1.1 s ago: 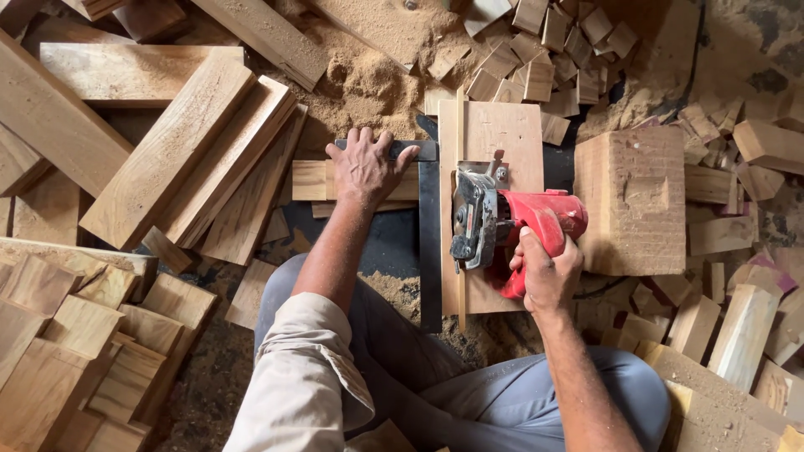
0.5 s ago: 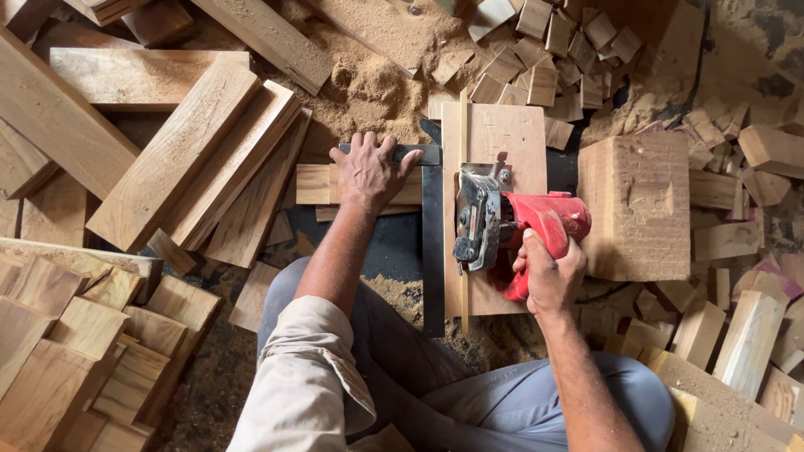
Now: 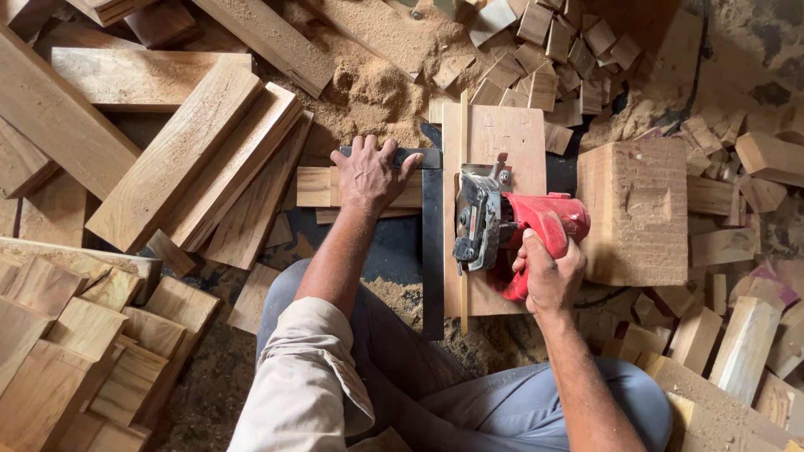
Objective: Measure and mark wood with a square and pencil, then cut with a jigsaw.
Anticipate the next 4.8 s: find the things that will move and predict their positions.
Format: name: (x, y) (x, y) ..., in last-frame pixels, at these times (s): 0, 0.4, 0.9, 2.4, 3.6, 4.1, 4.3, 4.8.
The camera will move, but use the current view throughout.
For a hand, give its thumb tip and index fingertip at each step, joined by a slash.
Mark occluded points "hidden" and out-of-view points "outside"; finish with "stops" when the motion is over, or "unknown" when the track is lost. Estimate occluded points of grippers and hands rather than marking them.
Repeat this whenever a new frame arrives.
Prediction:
red power saw with wooden base plate: (511, 223) (509, 215) (509, 207) (545, 163) (668, 212) (684, 213) (677, 208) (673, 211)
black metal try square: (432, 213) (431, 213) (430, 213) (427, 208) (444, 210) (449, 206) stops
wooden plank with tenon ends: (379, 192) (379, 192) (377, 190) (373, 187) (414, 186) (417, 186) (414, 186) (410, 179)
left hand: (419, 157)/(389, 150) (417, 155)/(390, 150) (416, 154)/(388, 151) (412, 149)/(385, 144) (436, 150)/(403, 138) (438, 149)/(403, 135) (438, 149)/(403, 137) (431, 144)/(401, 132)
right hand: (530, 232)/(528, 233) (529, 222)/(526, 223) (528, 208)/(525, 207) (577, 156)/(580, 145) (715, 217)/(749, 213) (728, 213)/outside (715, 209)/(783, 207) (506, 215)/(506, 162)

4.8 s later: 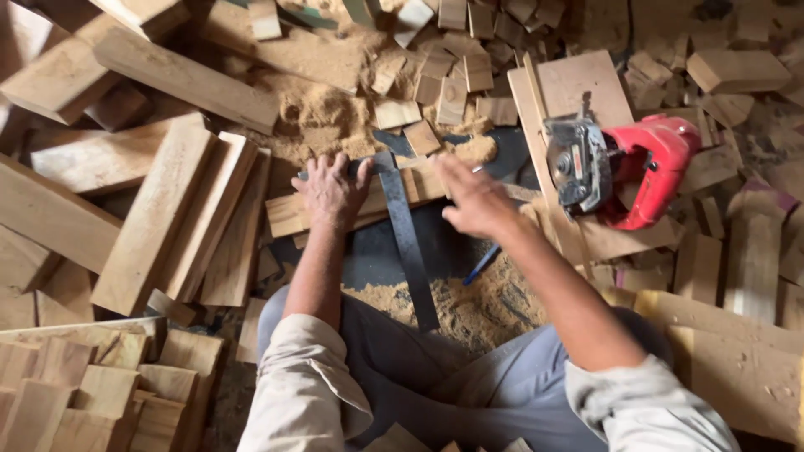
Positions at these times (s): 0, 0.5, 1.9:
black metal try square: (400, 211) (397, 207) (382, 147)
wooden plank with tenon ends: (361, 198) (356, 199) (230, 215)
small wooden offcut: (462, 186) (458, 178) (419, 183)
left hand: (368, 162)/(342, 159) (367, 161)/(342, 161) (228, 235)/(196, 222)
right hand: (455, 207)/(439, 159) (464, 189)/(446, 163) (389, 210)/(394, 208)

